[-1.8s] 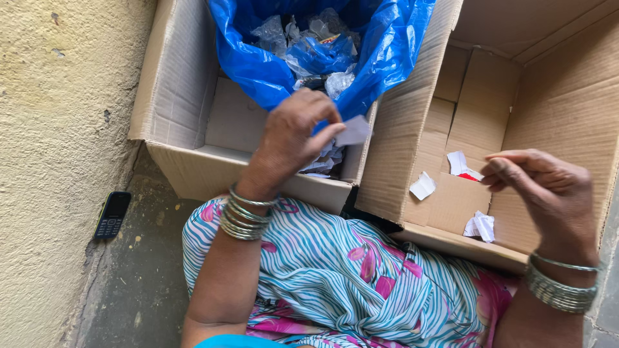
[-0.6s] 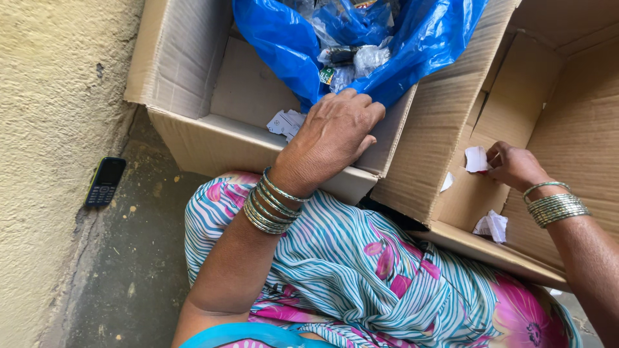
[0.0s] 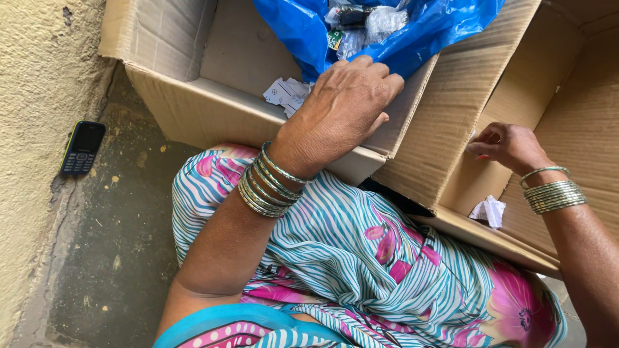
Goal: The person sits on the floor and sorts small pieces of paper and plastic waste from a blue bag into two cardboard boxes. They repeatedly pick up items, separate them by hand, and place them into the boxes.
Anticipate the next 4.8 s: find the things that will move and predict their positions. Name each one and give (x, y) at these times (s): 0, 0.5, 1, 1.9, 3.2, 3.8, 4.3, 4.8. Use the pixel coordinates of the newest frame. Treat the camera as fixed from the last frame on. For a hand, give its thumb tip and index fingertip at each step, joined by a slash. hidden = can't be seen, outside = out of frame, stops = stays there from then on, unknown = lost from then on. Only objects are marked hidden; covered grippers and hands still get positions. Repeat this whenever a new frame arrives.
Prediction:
red and white wrapper scrap: (482, 156) hidden hidden (454, 157) (476, 138) (466, 107) hidden hidden
small white paper scrap: hidden hidden hidden (445, 152) (314, 127) (314, 127) hidden hidden
small brown cardboard scrap: hidden hidden hidden hidden hidden (438, 161) (430, 155) (428, 139)
left hand: (388, 118)/(393, 90) (383, 113)/(385, 101) (387, 107)/(390, 103) (445, 153)/(435, 140) (445, 153)/(428, 136) (428, 112)/(415, 111) (412, 131)/(419, 98) (413, 137)/(408, 132)
right hand: (474, 149)/(482, 144) (464, 152)/(468, 122) (461, 139)/(466, 123) (446, 166)/(470, 131) (503, 137)/(504, 127) (489, 136)/(491, 123) (502, 142)/(490, 127) (529, 145)/(515, 137)

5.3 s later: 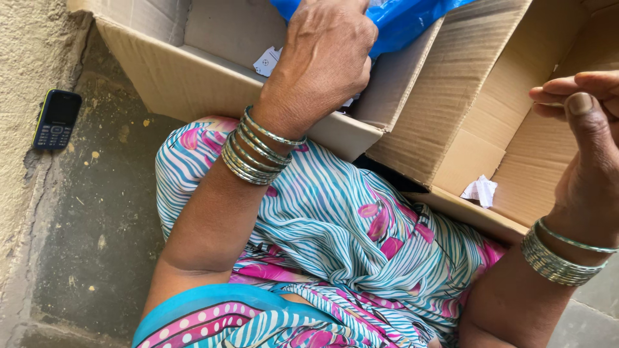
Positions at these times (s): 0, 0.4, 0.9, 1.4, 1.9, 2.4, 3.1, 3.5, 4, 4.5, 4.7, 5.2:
white and brown card scrap: hidden (444, 140) (444, 140) (444, 140) (444, 140) (444, 140) (431, 149) (426, 148) (425, 141) (436, 143) (441, 143) (451, 145)
left hand: (361, 46)/(356, 48) (378, 32)/(381, 30) (393, 23)/(401, 22) (401, 22)/(404, 21) (394, 25)/(402, 21) (395, 28)/(398, 24) (396, 30)/(400, 27) (395, 32)/(400, 27) (395, 35)/(398, 31) (393, 35)/(400, 31) (392, 34)/(399, 30) (393, 37)/(396, 33)
right hand: (578, 104)/(574, 98) (483, 110)/(482, 92) (436, 90)/(434, 74) (412, 135)/(409, 125) (399, 139)/(398, 122) (397, 137)/(396, 126) (449, 135)/(445, 136) (437, 153)/(431, 127) (435, 142)/(427, 118) (422, 121)/(417, 111) (415, 130)/(410, 128) (455, 149)/(448, 138)

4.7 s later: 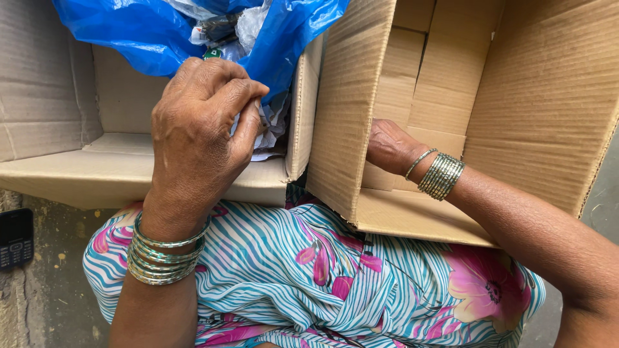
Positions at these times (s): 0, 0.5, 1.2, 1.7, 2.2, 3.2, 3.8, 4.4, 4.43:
white and brown card scrap: (390, 144) (402, 142) (426, 189) (407, 136) (267, 134) hidden hidden hidden hidden
crumpled white paper piece: (458, 186) (458, 186) (439, 199) (356, 150) (216, 140) hidden hidden hidden hidden
left hand: (253, 102)/(257, 98) (255, 105)/(254, 103) (258, 112)/(258, 101) (261, 112)/(261, 105) (296, 162)/(279, 73) (274, 117)/(263, 110) (272, 118)/(262, 111) (270, 115)/(260, 110) (268, 113)/(258, 109)
right hand: (357, 142)/(352, 141) (404, 148)/(395, 139) (433, 198)/(428, 190) (412, 140)/(408, 141) (285, 152)/(256, 102) (349, 155)/(345, 130) (367, 110)/(364, 92) (334, 164)/(327, 150) (335, 166)/(327, 151)

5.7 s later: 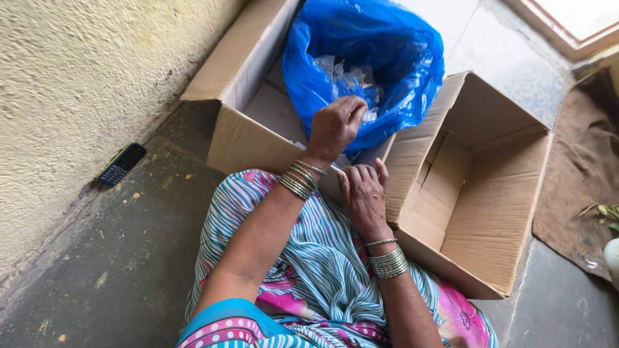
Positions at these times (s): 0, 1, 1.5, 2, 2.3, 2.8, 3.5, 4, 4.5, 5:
left hand: (366, 106)/(363, 107) (361, 167)/(350, 171) (302, 172)/(294, 163) (318, 181)/(312, 171) (322, 207)/(314, 192) (306, 204)/(297, 200) (312, 226)/(299, 224) (338, 211)/(346, 191) (373, 217)/(373, 196) (379, 220)/(367, 203)
right hand: (338, 177)/(343, 172) (350, 189)/(359, 162) (345, 245)/(348, 249) (337, 248)/(344, 247) (333, 252)/(338, 246) (326, 256)/(324, 253) (325, 267)/(327, 267) (387, 243)/(389, 236) (414, 216)/(422, 229) (401, 213)/(416, 221)

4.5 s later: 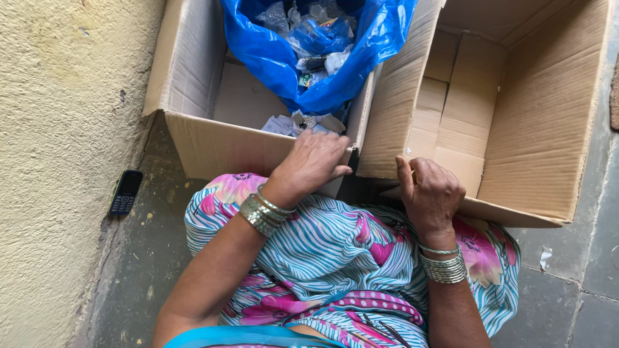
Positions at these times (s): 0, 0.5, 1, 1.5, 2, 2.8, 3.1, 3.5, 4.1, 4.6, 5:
blue plastic bag: (317, 48) (317, 48) (317, 48) (317, 7) outside outside (499, 48) (488, 66) (516, 60) (566, 89) (551, 111)
left hand: (350, 172)/(343, 149) (357, 175)/(338, 159) (359, 163)/(335, 160) (354, 174)/(343, 155) (349, 176)/(338, 158) (352, 157)/(325, 143) (349, 142)/(332, 125) (350, 134)/(335, 117) (368, 126)/(355, 84) (469, 47)/outside (488, 43)/(482, 40)
right hand: (397, 159)/(411, 171) (382, 159)/(403, 163) (359, 136)/(370, 112) (306, 37)/(288, 18) outside (471, 68)/(473, 56) (520, 115)/(519, 96) (555, 90)/(576, 76) outside outside outside

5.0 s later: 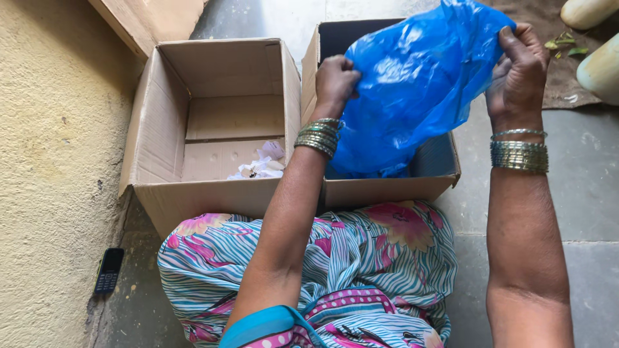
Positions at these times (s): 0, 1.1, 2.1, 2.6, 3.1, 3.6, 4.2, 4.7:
blue plastic bag: (416, 92) hidden (338, 79) (341, 72) (337, 72) (324, 83) (314, 98) (307, 94)
left hand: (359, 67)/(356, 67) (413, 134)/(418, 82) (263, 115)/(252, 90) (248, 115)/(238, 89) (330, 130)/(345, 111) (268, 94)/(248, 65) (246, 80)/(221, 60) (266, 84)/(239, 48)

